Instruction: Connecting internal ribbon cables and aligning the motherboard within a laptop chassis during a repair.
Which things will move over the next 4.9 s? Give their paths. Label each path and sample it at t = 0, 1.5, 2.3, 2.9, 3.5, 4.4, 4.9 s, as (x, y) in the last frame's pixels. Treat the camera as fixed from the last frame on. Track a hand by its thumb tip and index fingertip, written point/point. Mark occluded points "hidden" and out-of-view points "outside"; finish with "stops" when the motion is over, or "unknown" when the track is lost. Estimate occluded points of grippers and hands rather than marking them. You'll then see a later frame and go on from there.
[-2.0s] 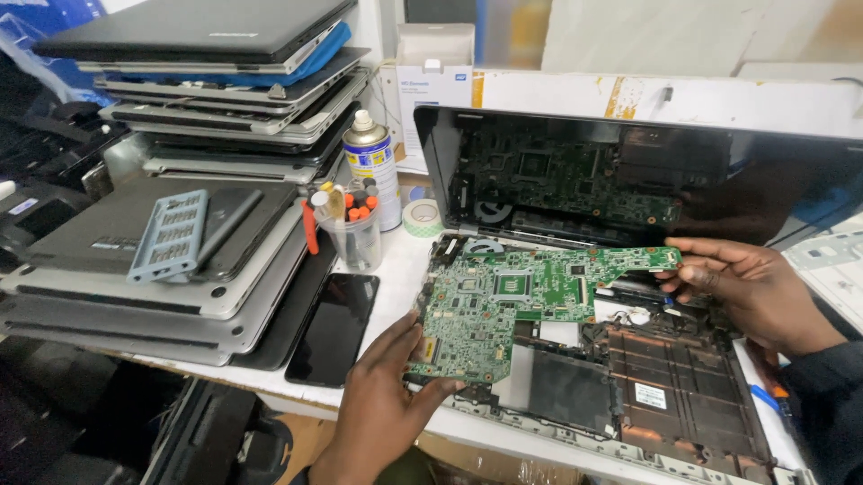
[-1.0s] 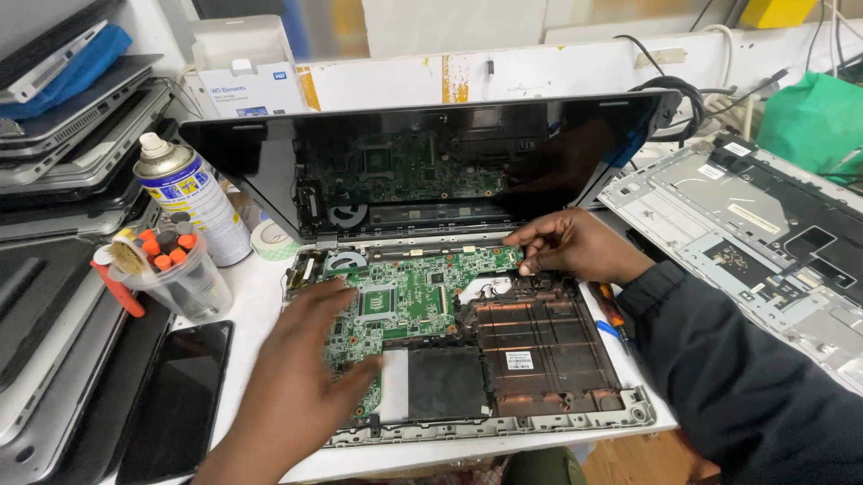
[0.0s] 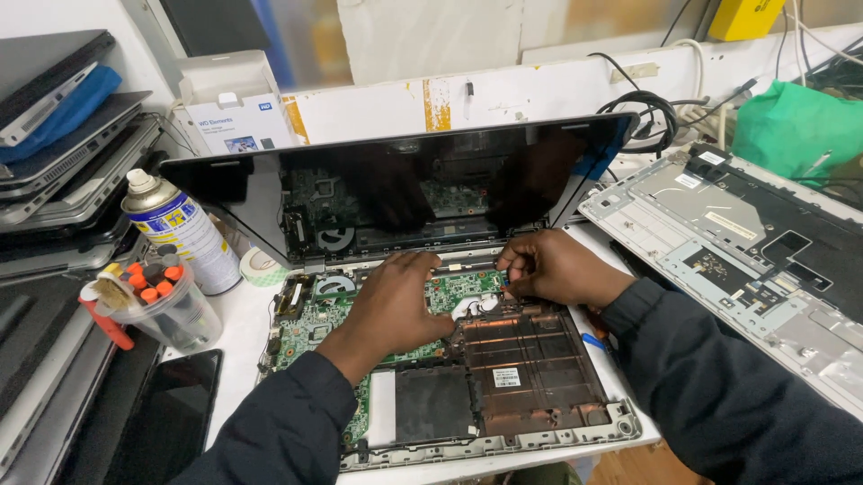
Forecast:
green laptop motherboard: (371, 323) (371, 324) (372, 324) (377, 322) (359, 339) stops
left hand: (455, 319)/(436, 262) (441, 318)/(438, 279) (447, 319)/(438, 279) (410, 323)/(412, 277) (357, 454)/(372, 444) (352, 442)/(377, 369) (348, 454)/(378, 380)
right hand: (507, 292)/(506, 276) (503, 298)/(501, 284) (504, 299)/(500, 281) (504, 297)/(500, 276) (500, 298)/(494, 278) (505, 302)/(478, 277) (505, 306)/(478, 286)

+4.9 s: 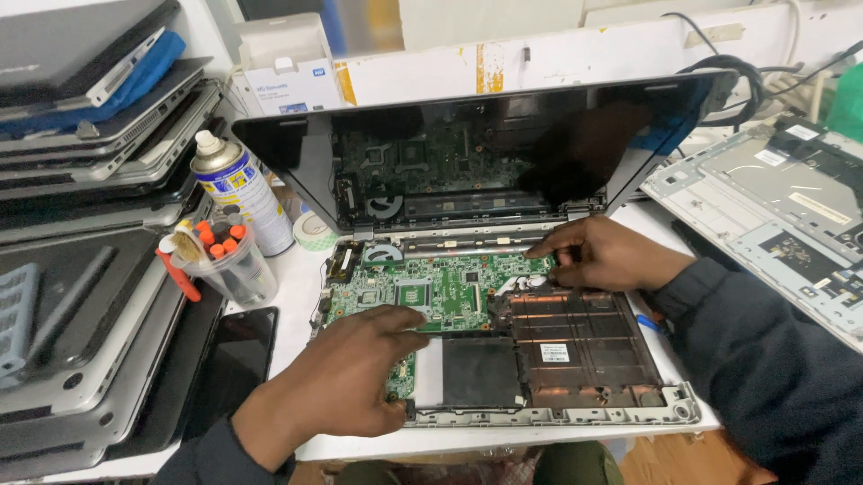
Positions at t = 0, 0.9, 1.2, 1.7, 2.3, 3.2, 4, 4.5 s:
black ribbon cable with white label: (344, 260) (344, 260) (344, 260) (344, 260) (344, 260) (344, 260) (351, 251) (362, 255)
left hand: (397, 410)/(426, 343) (469, 302)/(478, 271) (454, 304)/(456, 282) (455, 306)/(459, 268) (463, 312)/(459, 280) (399, 367)/(378, 311) (322, 254)/(330, 236) (300, 289)/(312, 260)
right hand: (555, 280)/(527, 258) (560, 268)/(545, 257) (556, 269)/(542, 257) (562, 266)/(544, 250) (555, 264)/(539, 252) (488, 304)/(470, 273) (379, 278)/(373, 254) (373, 262)/(342, 234)

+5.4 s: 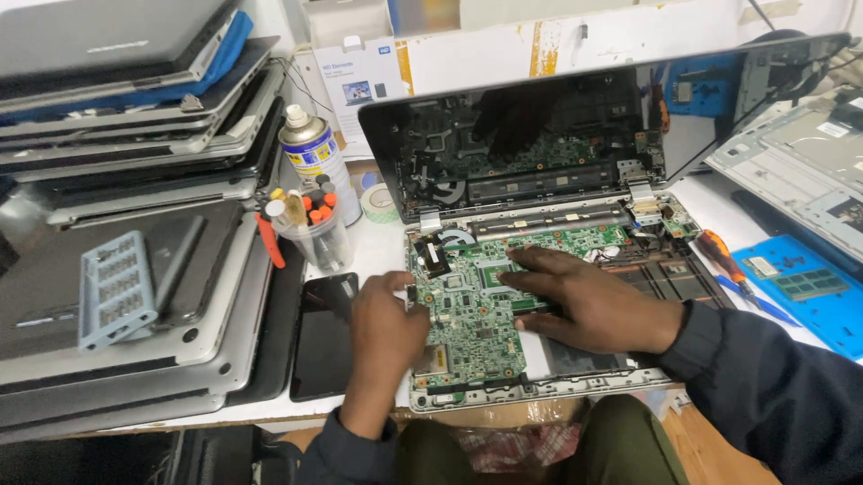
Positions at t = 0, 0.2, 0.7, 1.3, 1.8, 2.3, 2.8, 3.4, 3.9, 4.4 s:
left hand: (418, 313)/(409, 284) (408, 271)/(390, 252) (428, 239)/(406, 240) (471, 268)/(408, 243) (458, 328)/(410, 256) (448, 379)/(448, 373) (505, 408)/(485, 396) (507, 403)/(493, 391) (516, 414)/(490, 389) (509, 422)/(495, 395)
right hand: (523, 326)/(504, 284) (524, 317)/(499, 280) (539, 322)/(523, 274) (586, 287)/(575, 271) (570, 352)/(551, 310) (522, 388)/(512, 353) stops

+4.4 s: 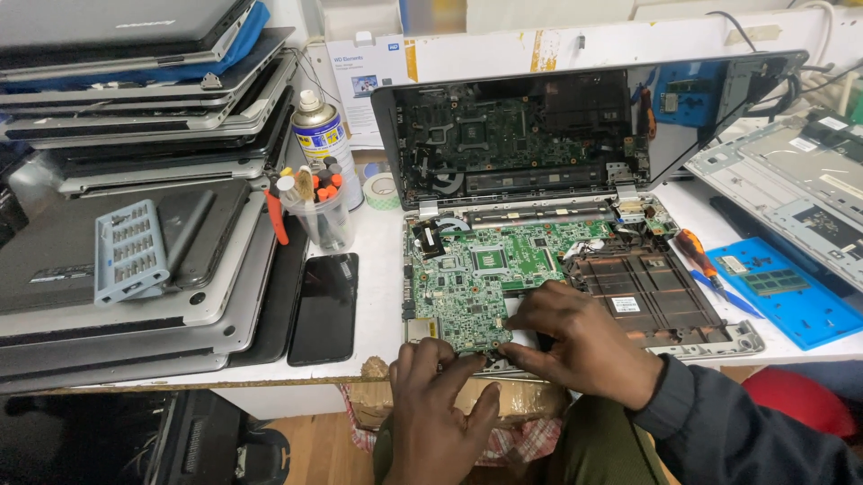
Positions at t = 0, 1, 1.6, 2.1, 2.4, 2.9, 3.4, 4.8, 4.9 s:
left hand: (495, 387)/(483, 364) (477, 361)/(482, 372) (417, 370)/(436, 353) (459, 380)/(444, 365) (487, 393)/(444, 374) (484, 380)/(466, 362) (452, 358)/(452, 356) (435, 267)/(421, 226) (437, 270)/(420, 232)
right hand: (503, 354)/(505, 330) (505, 354)/(512, 333) (500, 367)/(483, 348) (490, 353)/(493, 352) (495, 348)/(495, 349) (501, 329)/(497, 320) (511, 330)/(496, 326) (508, 313)/(490, 296) (511, 312)/(499, 288)

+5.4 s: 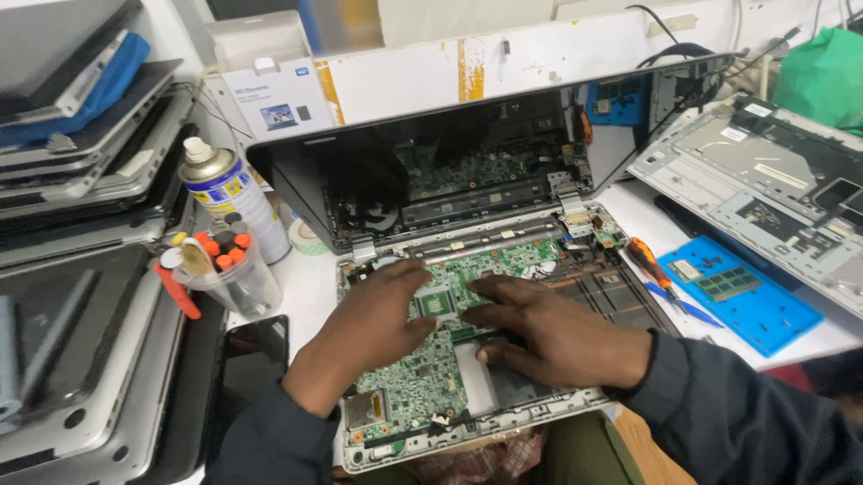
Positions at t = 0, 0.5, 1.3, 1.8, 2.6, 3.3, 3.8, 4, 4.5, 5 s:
orange-handled screwdriver: (649, 264) (649, 264) (649, 264) (649, 264) (649, 264) (649, 264) (638, 251) (669, 270) (838, 267) (850, 298)
left hand: (428, 323)/(429, 278) (475, 342)/(433, 256) (475, 341)/(467, 267) (515, 293)/(515, 259) (550, 331)/(527, 267) (523, 349)/(512, 276) (519, 350)/(511, 277) (523, 348)/(514, 275) stops
right hand: (484, 354)/(466, 320) (558, 267)/(547, 244) (585, 257)/(562, 202) (628, 222)/(633, 189) (705, 409)/(676, 390) (698, 396)/(674, 390) (631, 265)/(635, 230) (637, 245)/(650, 227) (843, 271)/(825, 257) (846, 303)/(836, 291)

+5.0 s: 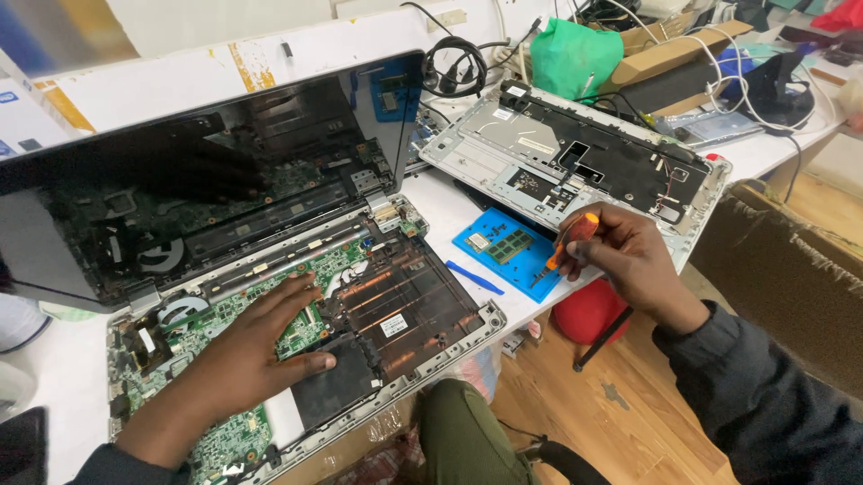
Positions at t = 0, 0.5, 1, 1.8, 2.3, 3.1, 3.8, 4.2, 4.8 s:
orange-handled screwdriver: (570, 242) (516, 216) (387, 197) (380, 200) (359, 208) (342, 208) (336, 212) (341, 207) (342, 208)
right hand: (569, 247)/(563, 238) (516, 224)/(509, 204) (383, 203)/(378, 177) (380, 202)/(369, 184) (354, 219)/(347, 175) (332, 217)/(344, 196) (337, 213)/(336, 203) (335, 221)/(337, 193) (342, 208)/(340, 200)

